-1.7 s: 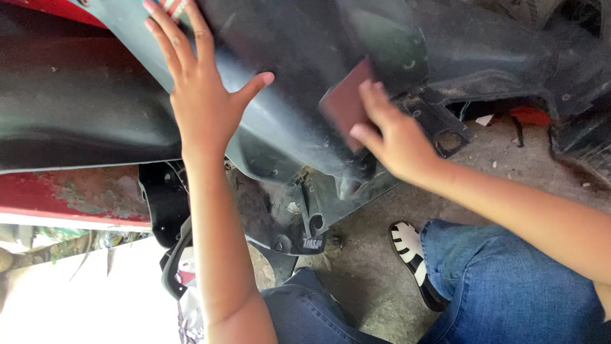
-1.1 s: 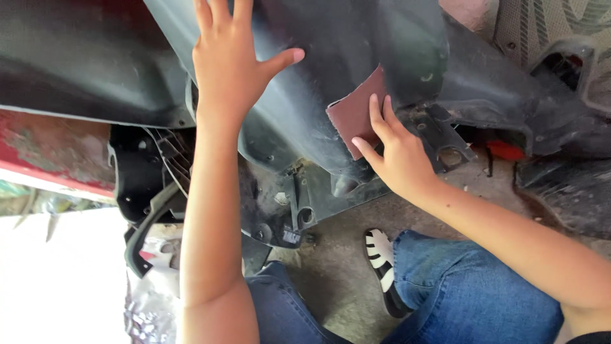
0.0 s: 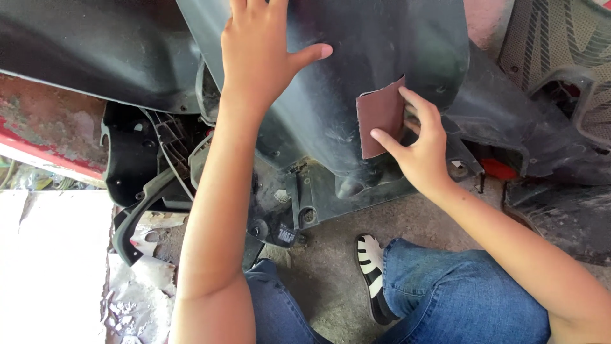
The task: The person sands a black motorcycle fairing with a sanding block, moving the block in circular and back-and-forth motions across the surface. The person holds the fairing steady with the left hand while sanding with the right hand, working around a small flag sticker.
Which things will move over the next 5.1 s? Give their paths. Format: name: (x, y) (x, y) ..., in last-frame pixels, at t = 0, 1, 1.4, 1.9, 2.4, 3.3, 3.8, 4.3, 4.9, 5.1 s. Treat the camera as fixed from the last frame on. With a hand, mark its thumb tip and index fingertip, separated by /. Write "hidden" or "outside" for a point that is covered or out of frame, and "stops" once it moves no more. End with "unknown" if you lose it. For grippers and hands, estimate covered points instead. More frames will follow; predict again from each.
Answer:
reddish-brown sandpaper: (381, 117) (377, 106) (371, 105) (359, 90) (373, 51) (367, 59) (369, 108) (367, 115) (356, 117) (355, 118)
left hand: (326, 51)/outside (325, 54)/outside (325, 52)/outside (323, 50)/outside (316, 49)/outside (309, 22)/outside (310, 23)/outside (313, 30)/outside stops
right hand: (376, 133)/(402, 90) (363, 139)/(394, 87) (366, 131)/(388, 88) (348, 126)/(369, 77) (361, 83)/(395, 29) (356, 91)/(385, 38) (360, 140)/(383, 95) (356, 149)/(375, 104) (354, 147)/(361, 108) (357, 144)/(349, 123)

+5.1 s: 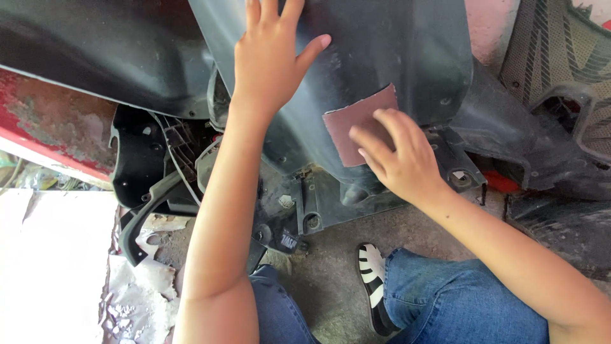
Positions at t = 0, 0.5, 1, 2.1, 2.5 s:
reddish-brown sandpaper: (362, 125) (347, 131) (358, 121) (352, 157) (350, 149)
left hand: (325, 40)/outside (324, 41)/outside (323, 40)/(294, 16) (325, 40)/(297, 4) (326, 42)/(298, 2)
right hand: (363, 150)/(356, 130) (348, 158)/(340, 139) (353, 143)/(352, 123) (360, 182)/(344, 163) (352, 173)/(341, 154)

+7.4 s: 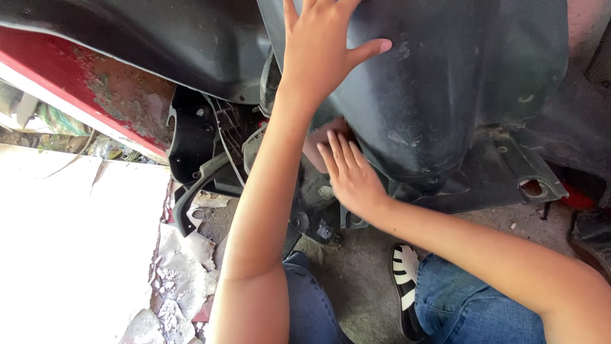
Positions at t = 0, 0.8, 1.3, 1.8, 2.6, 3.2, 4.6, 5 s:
reddish-brown sandpaper: (327, 143) (322, 139) (322, 137) (325, 157) (320, 154) (401, 123) (383, 116) (357, 113)
black motorcycle fairing with flag sticker: hidden hidden hidden (424, 38) (431, 33) (426, 33) (386, 13) (339, 33)
right hand: (332, 177)/(324, 142) (322, 174)/(323, 130) (324, 173)/(325, 128) (337, 174)/(325, 145) (335, 160)/(318, 137) (398, 161)/(400, 118) (403, 179)/(383, 105) (383, 182)/(359, 95)

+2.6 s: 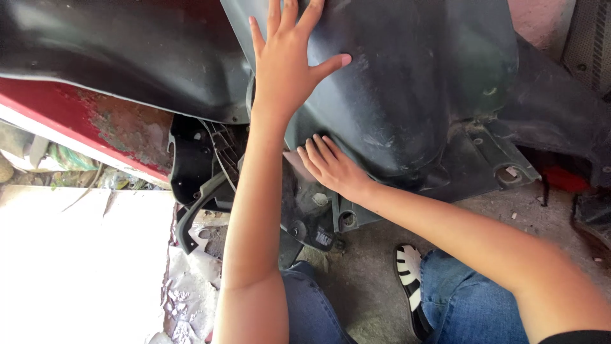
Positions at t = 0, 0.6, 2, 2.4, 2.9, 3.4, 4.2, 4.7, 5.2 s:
reddish-brown sandpaper: (305, 162) (372, 125) (352, 120) (329, 120) (333, 120) (329, 122) (366, 141) (382, 120) (406, 131)
black motorcycle fairing with flag sticker: (382, 42) (374, 42) (342, 30) (307, 52) (321, 63) (320, 59) (311, 77) (312, 80) (314, 86)
left hand: (345, 60)/outside (335, 62)/outside (196, 31)/(209, 28) (216, 55)/(212, 65) (244, 70)/(213, 65) (239, 101)/(219, 103) (235, 107)/(226, 117) (235, 108)/(230, 122) (236, 108)/(231, 120)
right hand: (320, 167)/(300, 148) (376, 160)/(368, 120) (383, 177)/(349, 110) (364, 181)/(328, 104) (355, 187)/(333, 105) (349, 189)/(330, 108) (387, 169)/(356, 140) (394, 154)/(379, 116) (415, 162)/(401, 129)

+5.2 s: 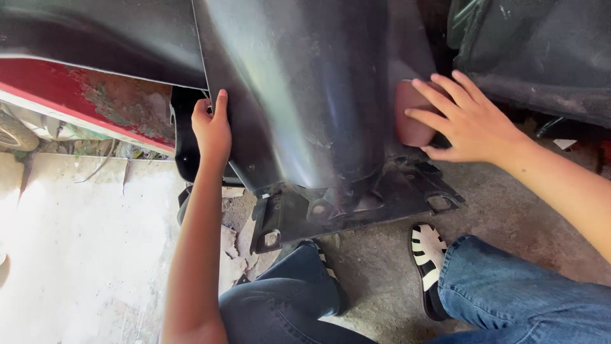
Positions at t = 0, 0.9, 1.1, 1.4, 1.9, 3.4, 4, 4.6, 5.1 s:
reddish-brown sandpaper: (416, 113) (416, 104) (409, 125) (407, 137) (414, 113) (415, 192) (413, 176) (411, 179) (405, 198)
black motorcycle fairing with flag sticker: (310, 59) (308, 63) (309, 65) stops
right hand: (426, 151)/(410, 111) (451, 119)/(409, 102) (448, 118)/(404, 109) (439, 134)/(399, 127) (449, 127)/(403, 114) (428, 222)/(406, 186) (415, 192)/(396, 175) (411, 196)/(396, 178) (399, 209)/(385, 185)

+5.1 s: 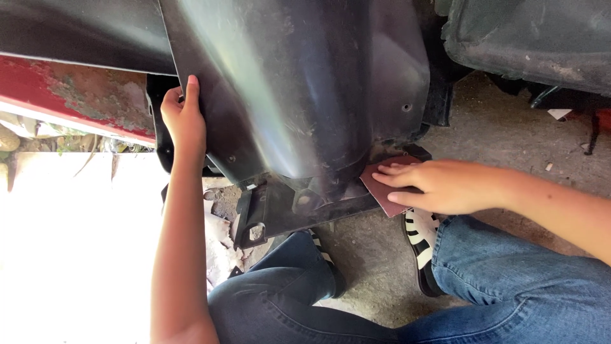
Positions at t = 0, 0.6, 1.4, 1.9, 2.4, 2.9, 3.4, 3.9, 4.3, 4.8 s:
reddish-brown sandpaper: (393, 185) (391, 185) (398, 169) (398, 181) (404, 179) (400, 179) (399, 170) (397, 195) (385, 200) (350, 225)
black motorcycle fairing with flag sticker: (290, 51) (290, 50) (289, 52) (290, 51) (289, 52) (290, 51) (290, 49) (294, 45) (291, 38) (289, 32)
left hand: (192, 78)/(195, 90) (192, 78)/(200, 101) (193, 79)/(198, 105) (192, 79)/(194, 108) (192, 78)/(197, 104) (193, 79)/(196, 107) (193, 78)/(198, 106) (194, 77)/(200, 99) (194, 78)/(196, 94) (196, 78)/(194, 90)
right hand: (387, 198)/(373, 172) (391, 194)/(376, 168) (396, 183)/(382, 162) (401, 190)/(386, 169) (394, 183)/(385, 163) (400, 187)/(384, 168) (400, 181)/(387, 165) (389, 206)/(375, 182) (377, 225)/(366, 181) (355, 255)/(333, 211)

